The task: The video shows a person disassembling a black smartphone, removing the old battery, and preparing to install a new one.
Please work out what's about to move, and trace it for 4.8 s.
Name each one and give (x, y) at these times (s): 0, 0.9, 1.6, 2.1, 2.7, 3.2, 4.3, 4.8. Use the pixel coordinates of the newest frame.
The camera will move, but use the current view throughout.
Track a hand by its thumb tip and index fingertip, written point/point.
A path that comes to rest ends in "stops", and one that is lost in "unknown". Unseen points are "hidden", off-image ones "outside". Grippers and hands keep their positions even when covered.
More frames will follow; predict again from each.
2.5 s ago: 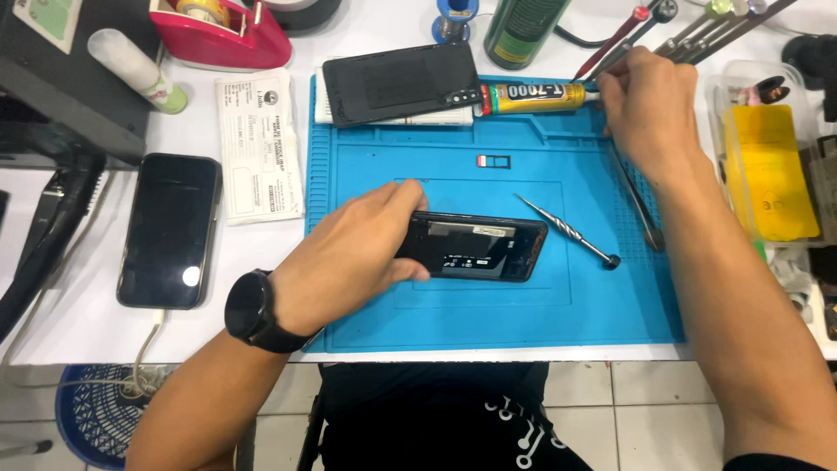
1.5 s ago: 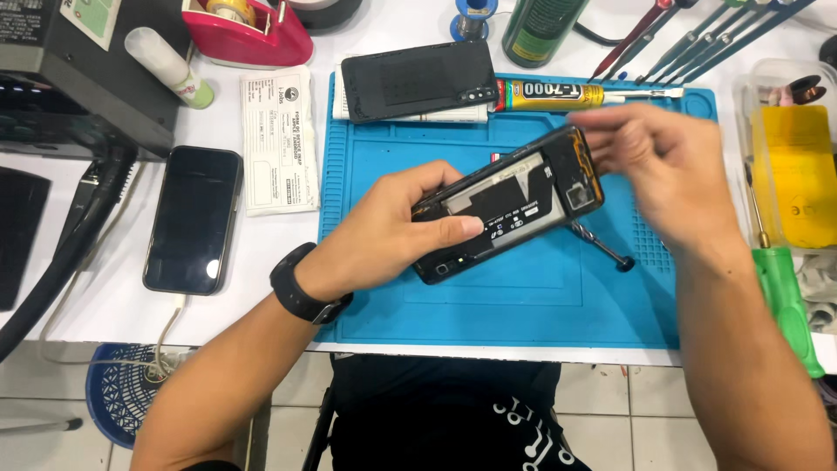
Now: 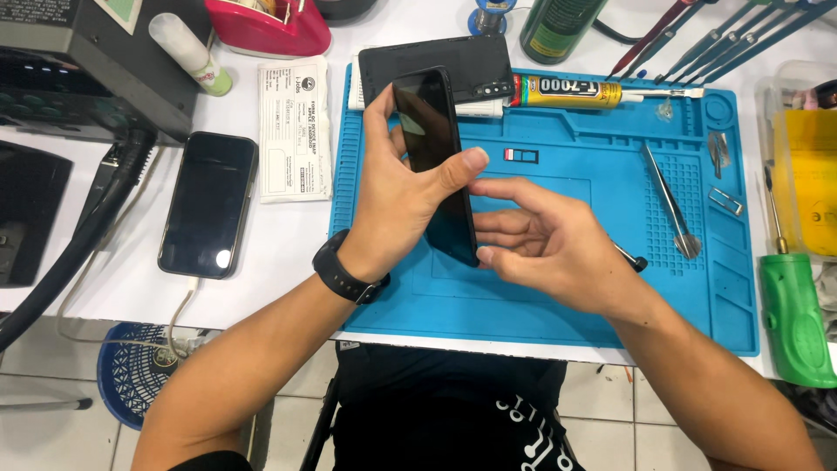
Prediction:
black smartphone with open back: (435, 164) (436, 165) (439, 173) (445, 178) (460, 182) (465, 186) (477, 192) (482, 195)
left hand: (478, 157)/(409, 85) (491, 164)/(410, 86) (497, 174)/(406, 85) (503, 182)/(416, 88) (517, 196)/(434, 92) (518, 199)/(443, 96) (515, 194)/(461, 99) (516, 199)/(465, 93)
right hand: (483, 260)/(471, 189) (483, 258)/(473, 198) (483, 258)/(472, 214) (485, 251)/(477, 225) (491, 250)/(479, 226) (490, 245)/(484, 238) (501, 240)/(498, 231) (506, 236)/(510, 204)

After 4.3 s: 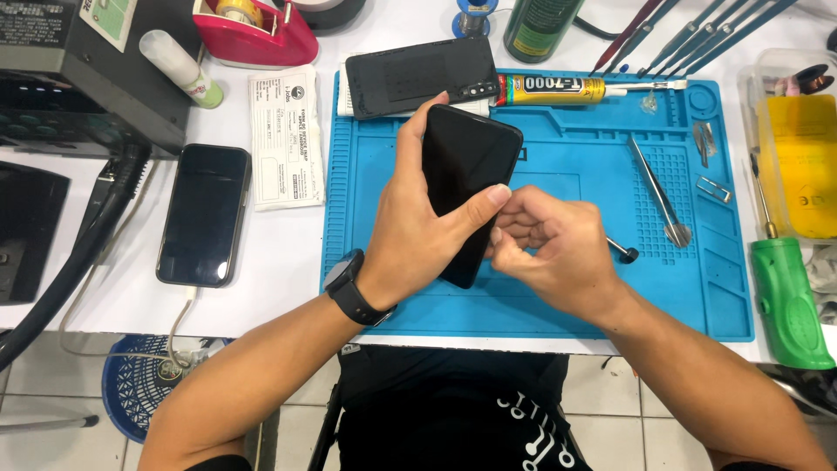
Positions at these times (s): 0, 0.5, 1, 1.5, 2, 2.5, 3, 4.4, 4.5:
black smartphone with open back: (466, 188) (471, 191) (477, 195) (477, 196) (479, 198) (481, 198) (481, 203) (472, 132) (449, 142)
left hand: (501, 188)/(445, 98) (503, 193)/(448, 93) (502, 196)/(456, 99) (498, 201)/(459, 94) (509, 219)/(465, 100) (518, 234)/(474, 110) (509, 245)/(483, 124) (486, 194)/(439, 92) (467, 171)/(450, 117)
right hand: (493, 236)/(489, 227) (497, 231)/(500, 200) (506, 219)/(512, 218) (509, 219)/(509, 180) (524, 212)/(515, 191) (526, 213)/(524, 176) (542, 214)/(529, 192) (535, 214)/(547, 176) (502, 230)/(506, 201)

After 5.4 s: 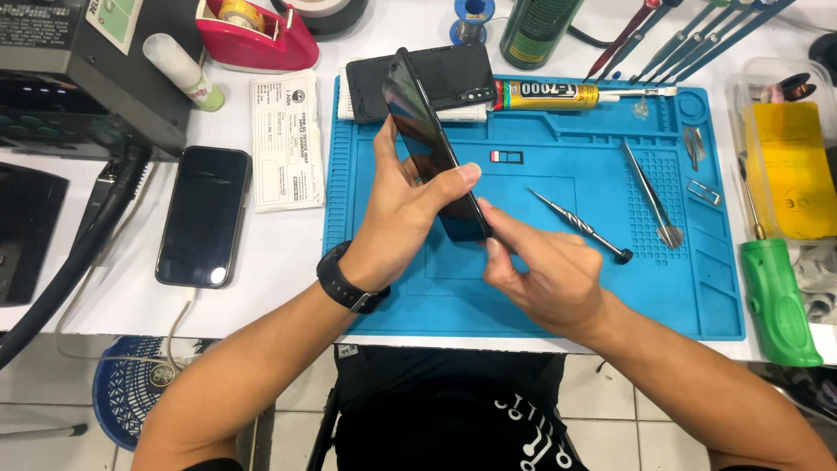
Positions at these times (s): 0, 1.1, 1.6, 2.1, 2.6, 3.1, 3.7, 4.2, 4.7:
black smartphone with open back: (437, 149) (469, 166) (477, 169) (484, 173) (494, 179) (502, 182) (503, 181) (510, 185) (512, 188)
left hand: (470, 173)/(420, 111) (515, 208)/(428, 91) (512, 208)/(436, 96) (510, 227)/(443, 96) (521, 234)/(459, 101) (518, 241)/(472, 105) (513, 246)/(471, 104) (512, 251)/(477, 110) (514, 255)/(478, 112)
right hand: (496, 236)/(489, 209) (502, 228)/(502, 210) (504, 224)/(511, 221) (513, 218)/(512, 187) (522, 211)/(526, 204) (533, 205)/(534, 212) (535, 203)/(550, 129) (540, 202)/(555, 132) (545, 200)/(558, 140)

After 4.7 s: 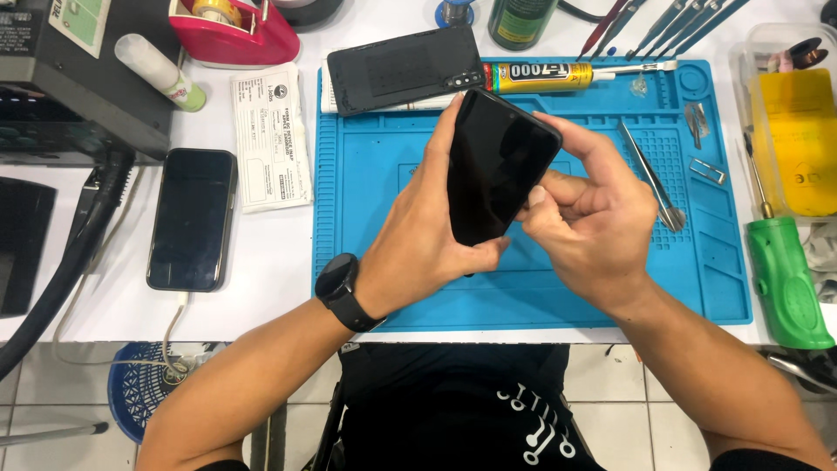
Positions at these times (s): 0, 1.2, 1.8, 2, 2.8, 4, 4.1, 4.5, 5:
black smartphone with open back: (496, 177) (464, 210) (439, 172) (437, 174) (444, 189) (444, 192) stops
silver precision screwdriver: hidden hidden (573, 211) (583, 184) (538, 165) (537, 166) (539, 165) (536, 165) (546, 164)
left hand: (501, 246)/(456, 99) (438, 183)/(528, 204) (412, 129)/(496, 152) (414, 129)/(494, 152) (428, 144)/(499, 166) (439, 152)/(491, 187) (439, 154)/(490, 183) (440, 154)/(487, 166) (446, 157)/(490, 174)
right hand: (531, 188)/(542, 124) (554, 158)/(562, 110) (571, 232)/(582, 215) (584, 202)/(592, 185) (542, 171)/(546, 168) (520, 172)/(551, 176) (521, 175)/(542, 166) (533, 161)/(554, 189) (523, 187)/(544, 141)

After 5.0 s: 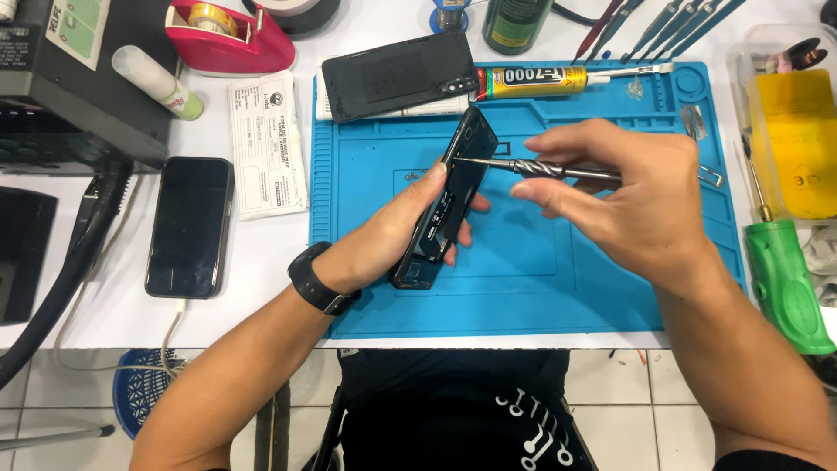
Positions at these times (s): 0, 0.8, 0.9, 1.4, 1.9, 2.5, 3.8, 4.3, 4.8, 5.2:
black smartphone with open back: (445, 199) (444, 196) (444, 196) (446, 197) (446, 198) (442, 193) (462, 190) (465, 189) (467, 188) (473, 187)
left hand: (440, 163)/(486, 178) (439, 162)/(485, 179) (439, 160)/(485, 191) (440, 161)/(487, 193) (441, 163)/(487, 172) (432, 158)/(480, 161) (498, 222)/(449, 91) (504, 231)/(438, 92) (506, 236)/(437, 94) (510, 228)/(441, 100)
right hand: (517, 192)/(538, 146) (525, 176)/(541, 165) (520, 182)/(546, 162) (513, 197)/(535, 145) (525, 194)/(532, 151) (544, 164)/(556, 160) (499, 199)/(509, 90) (502, 200)/(506, 96) (503, 195)/(505, 97) (507, 193)/(508, 111)

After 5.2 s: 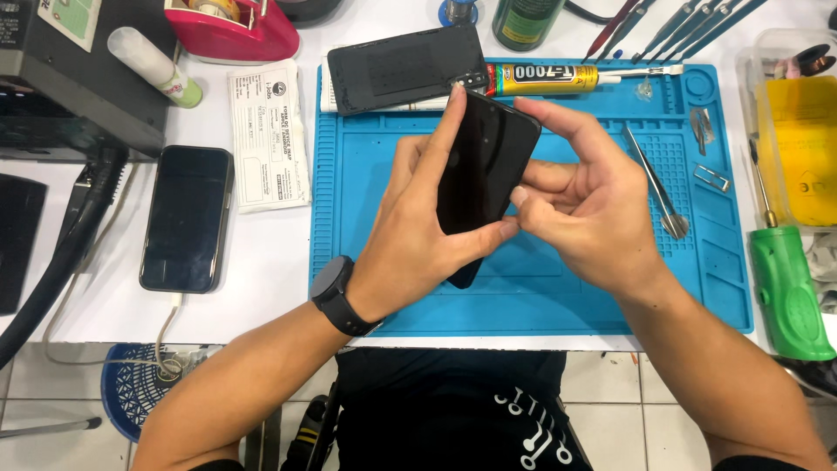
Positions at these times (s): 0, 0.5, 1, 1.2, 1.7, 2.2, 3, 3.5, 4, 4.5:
black smartphone with open back: (481, 184) (485, 187) (489, 191) (485, 193) (463, 201) (449, 187) (404, 168) (419, 184) (415, 191) (431, 197)
black phone midframe: hidden hidden hidden (510, 199) (495, 206) (494, 190) (507, 161) (566, 121) (568, 118) (562, 125)
left hand: (518, 227)/(452, 94) (520, 221)/(456, 95) (509, 231)/(462, 105) (510, 230)/(459, 100) (499, 213)/(460, 100) (481, 193)/(435, 90) (380, 132)/(439, 120) (412, 127)/(443, 133) (328, 106)/(427, 120) (373, 141)/(404, 109)
right hand: (517, 192)/(520, 108) (523, 188)/(523, 110) (528, 173)/(530, 117) (531, 172)/(527, 112) (515, 182)/(520, 95) (498, 217)/(519, 110) (537, 177)/(556, 97) (597, 139)/(634, 63) (597, 138)/(636, 66) (591, 147)/(607, 83)

